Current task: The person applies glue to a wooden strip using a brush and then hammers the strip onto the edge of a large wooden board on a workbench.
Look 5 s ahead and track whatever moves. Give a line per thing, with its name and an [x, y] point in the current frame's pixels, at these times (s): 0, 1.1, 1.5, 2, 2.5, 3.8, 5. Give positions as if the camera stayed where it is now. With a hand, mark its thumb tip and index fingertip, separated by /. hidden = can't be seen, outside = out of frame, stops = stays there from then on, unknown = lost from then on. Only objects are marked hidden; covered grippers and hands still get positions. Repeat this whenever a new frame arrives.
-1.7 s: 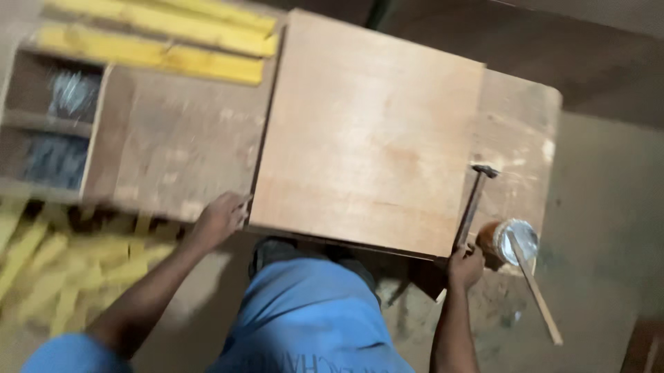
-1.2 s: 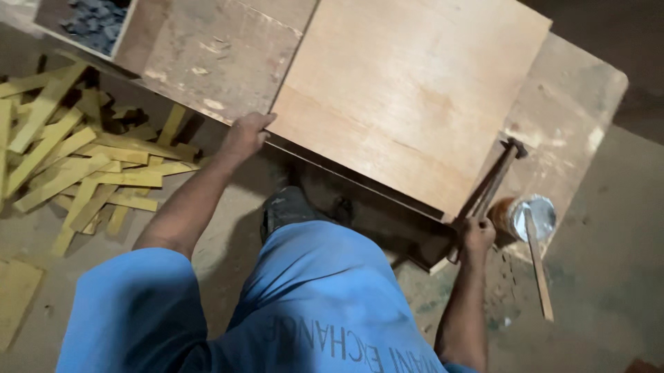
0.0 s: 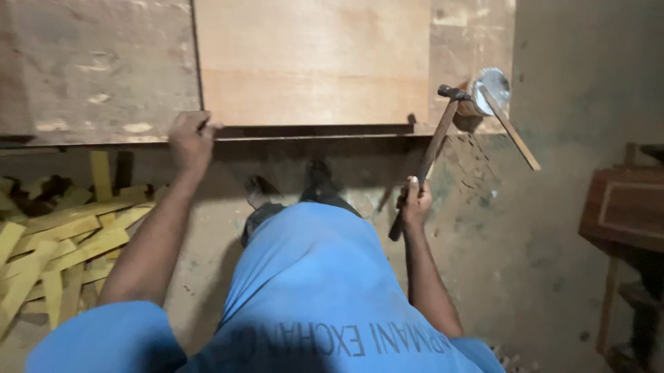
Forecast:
hammer with wooden handle: [432, 153] [428, 178] [450, 162] [451, 152] [334, 156] [267, 145] [272, 143]
left hand: [215, 126]/[207, 115] [201, 126]/[193, 116] [204, 127]/[208, 121] [198, 134]/[204, 125] [207, 123]/[210, 122] [207, 125]/[201, 109] [158, 81]/[159, 79]
right hand: [415, 179]/[411, 181] [427, 190]/[424, 193] [447, 179]/[450, 179] [443, 176]/[449, 171] [346, 186]/[351, 175] [281, 175]/[281, 159] [281, 176]/[285, 160]

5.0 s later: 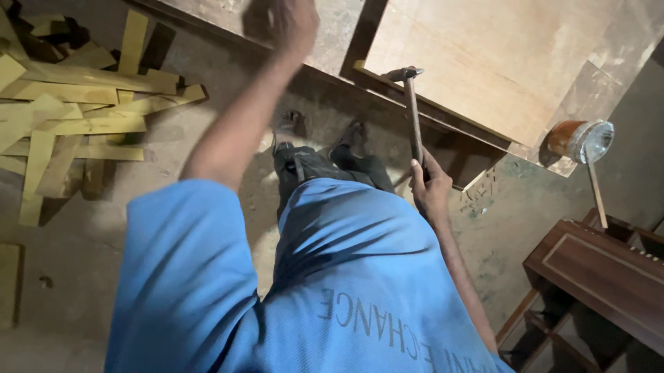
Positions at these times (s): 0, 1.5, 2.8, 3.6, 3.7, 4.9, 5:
hammer with wooden handle: [414, 124] [407, 126] [401, 117] [417, 116] [416, 116] [423, 114] [428, 111]
left hand: [319, 4]/[320, 2] [362, 58]/[367, 46] [371, 57]/[377, 48] [357, 46]/[348, 30] [360, 46]/[352, 32] unknown
right hand: [412, 162]/[418, 146] [405, 174]/[406, 170] [402, 165]/[406, 168] [412, 162]/[412, 171] [411, 161]/[412, 171] [421, 158]/[419, 168] [424, 156]/[421, 166]

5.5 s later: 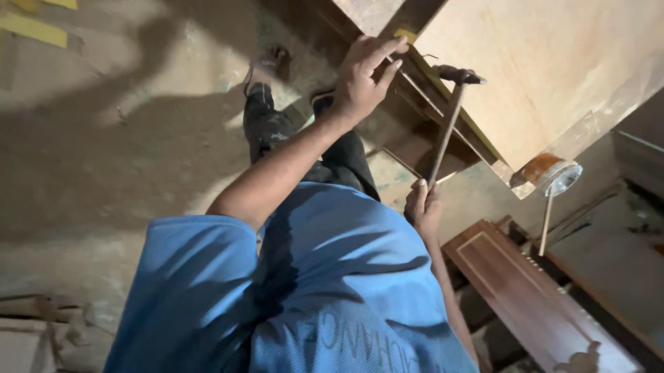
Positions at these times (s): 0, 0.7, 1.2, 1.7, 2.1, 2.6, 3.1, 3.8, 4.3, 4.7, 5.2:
hammer with wooden handle: [446, 135] [442, 132] [444, 63] [460, 75] [433, 137] [399, 130] [394, 121] [388, 122] [402, 123] [404, 133] [384, 117]
left hand: [396, 61]/[401, 36] [403, 43]/[393, 15] [393, 40]/[384, 2] [399, 47]/[391, 7] [389, 46]/[391, 13] [375, 55]/[393, 45] [376, 56]/[392, 43] [375, 56]/[389, 44] [376, 54]/[390, 41] [375, 49]/[385, 40] [372, 54]/[380, 42]
right hand: [421, 183]/[413, 188] [427, 188]/[424, 187] [475, 121]/[482, 94] [482, 134]/[495, 112] [412, 188]/[419, 178] [380, 174]/[385, 165] [375, 167]/[373, 167] [372, 169]/[374, 172] [379, 172]/[377, 171] [381, 174]/[383, 169] [369, 166]/[372, 173]

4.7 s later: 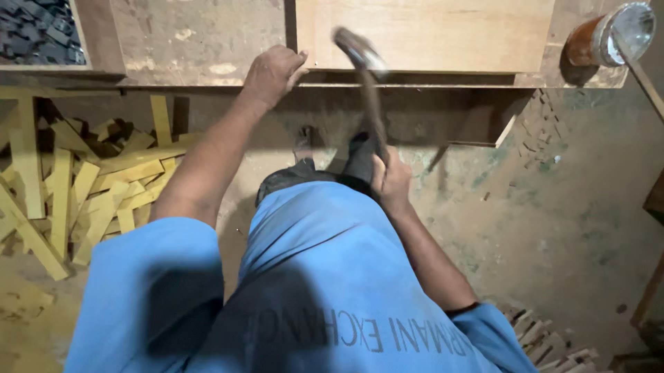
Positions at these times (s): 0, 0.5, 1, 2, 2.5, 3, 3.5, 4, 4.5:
hammer with wooden handle: [372, 109] [350, 108] [358, 101] [383, 110] [393, 105] [398, 126] [415, 121] [422, 117] [422, 114]
left hand: [302, 68]/[302, 56] [304, 72]/[302, 60] [305, 67]/[304, 51] [221, 21]/[215, 12] [292, 52]/[290, 54] [293, 56]/[292, 57] [310, 46]/[306, 45] [341, 42]/[347, 39] [353, 43]/[353, 41]
right hand: [376, 155]/[379, 149] [366, 155]/[377, 158] [369, 150]/[373, 151] [393, 157]/[392, 164] [407, 154]/[404, 151] [402, 172]/[397, 169] [406, 170]/[398, 167] [414, 167]/[407, 166] [412, 167]/[411, 168]

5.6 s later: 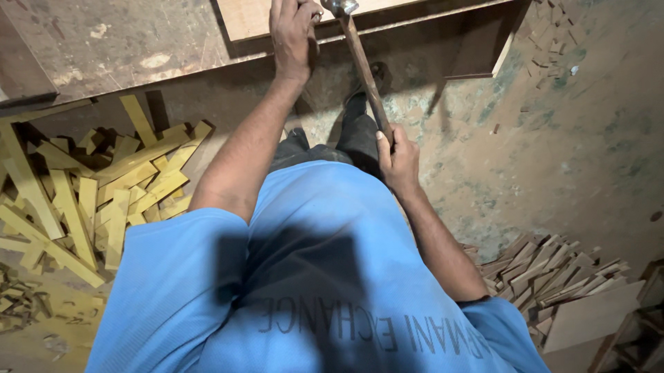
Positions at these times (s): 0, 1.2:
hammer with wooden handle: [366, 77] [407, 78]
left hand: [315, 15]/[317, 10] [324, 33]/outside
right hand: [380, 133]/[384, 130] [404, 137]/[400, 142]

